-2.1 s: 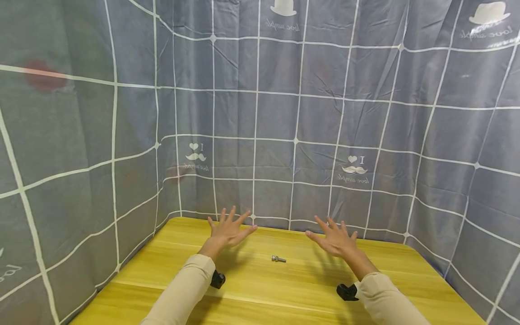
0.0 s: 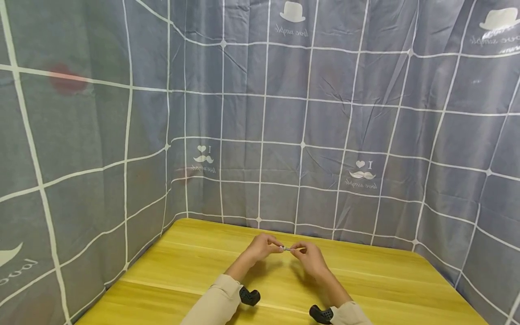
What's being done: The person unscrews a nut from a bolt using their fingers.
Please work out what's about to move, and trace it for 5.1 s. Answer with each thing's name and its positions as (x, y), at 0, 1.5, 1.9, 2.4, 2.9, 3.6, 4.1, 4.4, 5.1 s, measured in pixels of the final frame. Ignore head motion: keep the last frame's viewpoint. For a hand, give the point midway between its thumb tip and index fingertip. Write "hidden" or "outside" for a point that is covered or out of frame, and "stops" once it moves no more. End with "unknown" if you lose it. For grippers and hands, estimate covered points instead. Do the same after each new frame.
silver metal bolt: (286, 249) (287, 231) stops
small silver hex nut: (284, 248) (290, 231) stops
left hand: (281, 251) (284, 230) stops
right hand: (288, 251) (289, 229) stops

